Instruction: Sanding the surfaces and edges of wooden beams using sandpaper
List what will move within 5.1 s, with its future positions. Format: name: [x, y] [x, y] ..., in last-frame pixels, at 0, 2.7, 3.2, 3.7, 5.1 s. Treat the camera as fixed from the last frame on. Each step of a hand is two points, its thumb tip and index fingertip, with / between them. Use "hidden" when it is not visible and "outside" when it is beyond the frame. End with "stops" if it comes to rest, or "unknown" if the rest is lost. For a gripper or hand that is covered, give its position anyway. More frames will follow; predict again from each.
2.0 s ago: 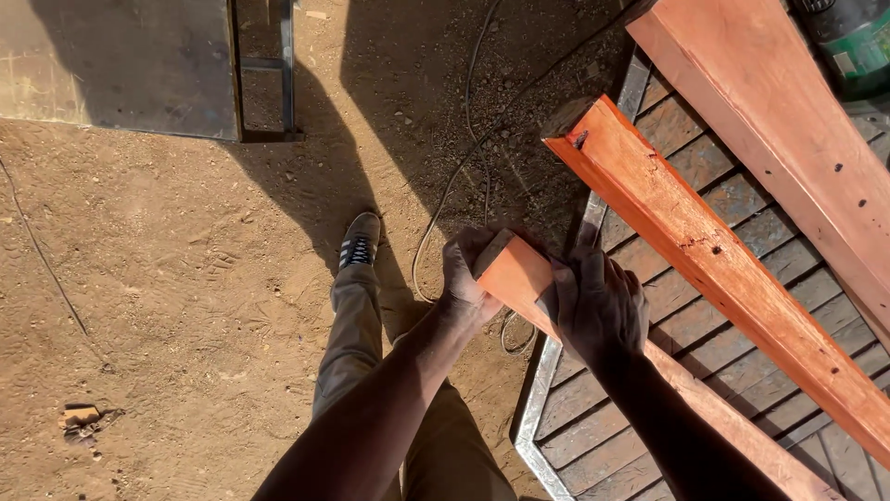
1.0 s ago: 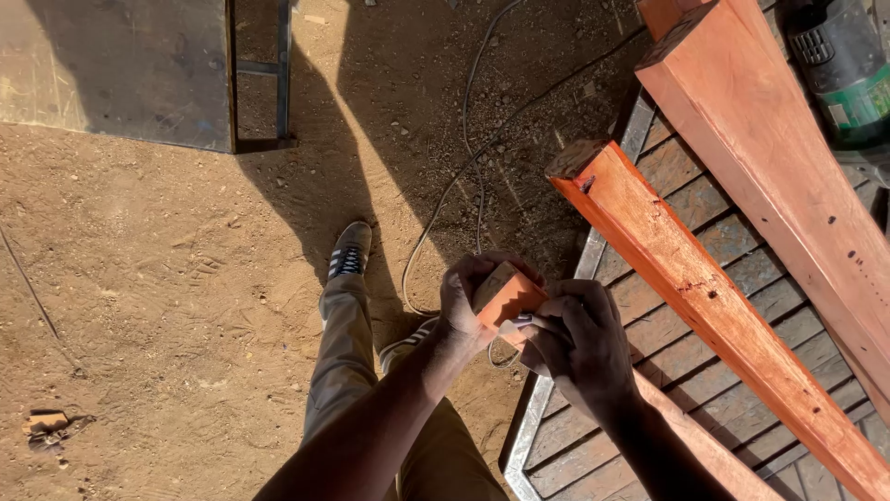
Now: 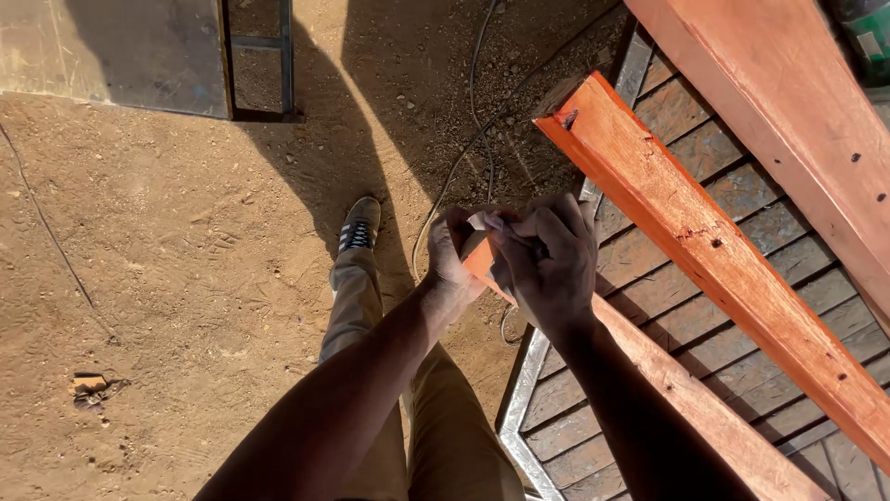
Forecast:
pale orange wooden beam: [688, 397] [793, 488] stops
folded sandpaper sheet: [484, 223] outside outside outside outside
left hand: [482, 210]/[515, 209] outside outside outside outside

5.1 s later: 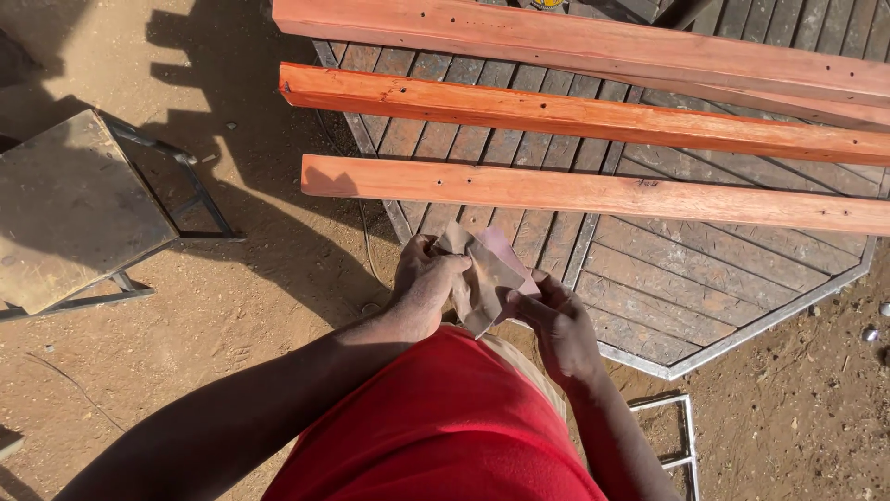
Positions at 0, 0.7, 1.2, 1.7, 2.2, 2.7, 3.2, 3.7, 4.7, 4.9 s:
folded sandpaper sheet: [487, 276] [523, 275] [582, 285] [654, 213] [644, 223] [575, 216] [515, 226] [538, 212] [567, 198] [638, 203]
left hand: [473, 260]/[450, 248] [517, 272]/[502, 283] [483, 239]/[471, 245] [444, 149]/[423, 155] stops
right hand: [506, 299]/[513, 271] [531, 288]/[527, 274] [585, 254]/[572, 262] [640, 202]/[636, 216] [629, 219]/[621, 227] [571, 202]/[562, 219] [523, 229]/[518, 237] [533, 212]/[540, 229] [561, 190]/[562, 205] [633, 185]/[632, 205]

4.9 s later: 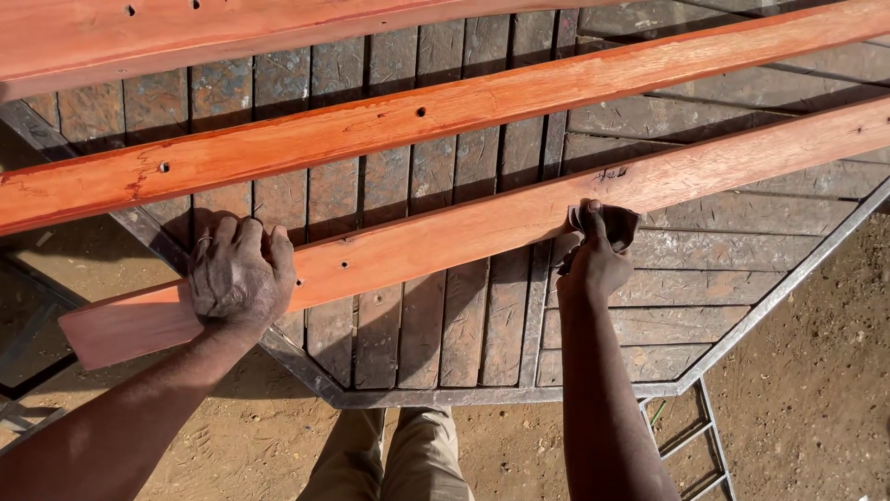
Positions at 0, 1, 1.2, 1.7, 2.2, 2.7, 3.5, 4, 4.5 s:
pale orange wooden beam: [601, 189] [543, 213] [544, 212] [578, 194] [585, 193] [596, 196] [625, 185] [651, 165] [617, 181]
folded sandpaper sheet: [606, 223] [584, 187] [603, 180] [398, 220] [329, 233] [397, 230] [735, 136] [698, 145] [712, 167]
left hand: [281, 229]/[260, 247] [282, 233]/[262, 253] [282, 234]/[261, 253] [277, 229]/[258, 247] [272, 231]/[255, 247] [276, 234]/[260, 251] [278, 228]/[275, 245] [293, 226]/[297, 228] [273, 262]/[270, 237]
right hand: [594, 196]/[598, 224] [590, 204]/[596, 206] [585, 199]/[595, 204] [412, 228]/[433, 238] [366, 232]/[372, 246] [426, 239]/[435, 244] [734, 131]/[728, 164] [689, 141]/[707, 174] [693, 170]/[725, 189]

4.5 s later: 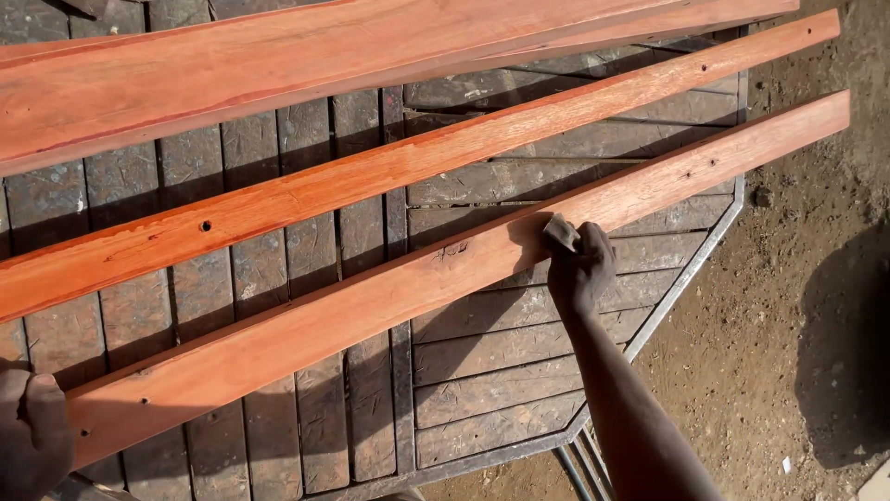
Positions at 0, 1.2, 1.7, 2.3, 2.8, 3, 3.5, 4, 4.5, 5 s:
pale orange wooden beam: [452, 270] [419, 252] [519, 237] [514, 244] [519, 248] [517, 245] [525, 247] [518, 250] [513, 249] [519, 236]
folded sandpaper sheet: [562, 232] [656, 194] [727, 146] [715, 148] [769, 118] [720, 141] [777, 144] [752, 179] [680, 211] [622, 338]
left hand: [64, 402]/[52, 378] [215, 348]/[189, 321] [553, 196]/[518, 198] [548, 197]/[527, 199] [555, 195]/[535, 196] [552, 189]/[536, 197] [568, 182]/[557, 204] [558, 188]/[547, 202] [560, 194]/[543, 204] [553, 202]/[533, 211]
right hand: [546, 236]/[576, 254] [649, 197]/[657, 196] [733, 148]/[732, 167] [718, 162]/[715, 163] [783, 121]/[769, 123] [712, 143]/[724, 154] [784, 151]/[780, 164] [756, 178]/[746, 185] [684, 219]/[684, 232] [616, 324]/[620, 346]

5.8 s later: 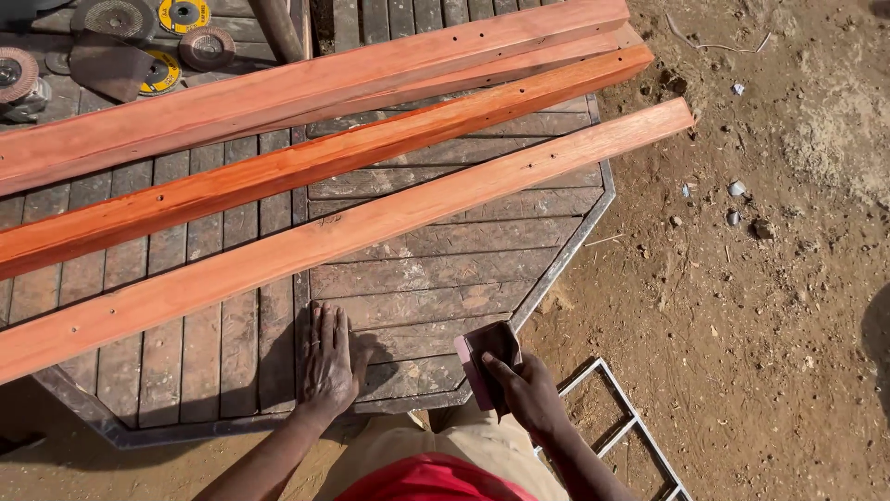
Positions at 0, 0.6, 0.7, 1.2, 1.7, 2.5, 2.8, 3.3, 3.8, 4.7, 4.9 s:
pale orange wooden beam: [334, 237] [334, 237] [334, 237] [381, 227] [364, 230] [252, 72] [248, 69] [256, 63] stops
bright orange wooden beam: [306, 163] [306, 163] [306, 163] [306, 163] [306, 163] [306, 163] [306, 163] [320, 176] [335, 222] [403, 228] [427, 227]
folded sandpaper sheet: [487, 359] [530, 263] [546, 221] [517, 171] [523, 162] [427, 14] [425, 17] [420, 135] [456, 217] [530, 282] [521, 267]
left hand: [370, 349]/[342, 309] [328, 347]/[294, 314] [339, 326]/[302, 296] [303, 262]/[279, 218] [260, 279]/[248, 229] [198, 139]/[127, 60] [197, 131]/[125, 55] [264, 184]/[252, 166] [297, 264]/[274, 241] [400, 243]/[370, 199] [423, 238]/[409, 206]
right hand: [484, 355]/[488, 374] [554, 273]/[551, 272] [559, 224]/[561, 213] [520, 185]/[522, 156] [534, 174]/[530, 140] [420, 20]/outside [415, 20]/[431, 0] [432, 145]/[430, 119] [461, 224]/[458, 204] [536, 274]/[559, 290] [526, 264]/[551, 274]

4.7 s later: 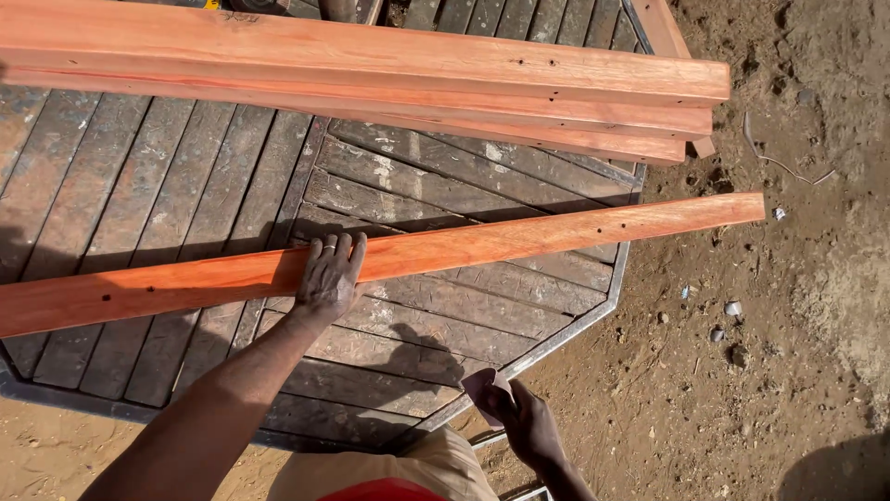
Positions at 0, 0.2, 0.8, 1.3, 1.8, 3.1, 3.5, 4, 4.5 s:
bright orange wooden beam: [389, 256] [415, 264] [438, 247] stops
folded sandpaper sheet: [485, 391] [482, 376] [438, 378] [335, 492] outside outside outside outside [200, 457]
left hand: [375, 286]/[360, 233] [399, 292]/[398, 256] [283, 416]/[273, 380] outside/[315, 465] outside outside outside outside/[91, 490] [43, 429]/[32, 415]
right hand: [494, 388]/[510, 412] [487, 378]/[509, 396] [454, 376]/[448, 375] [334, 468]/[336, 499] outside outside outside outside [188, 449]/[220, 435]

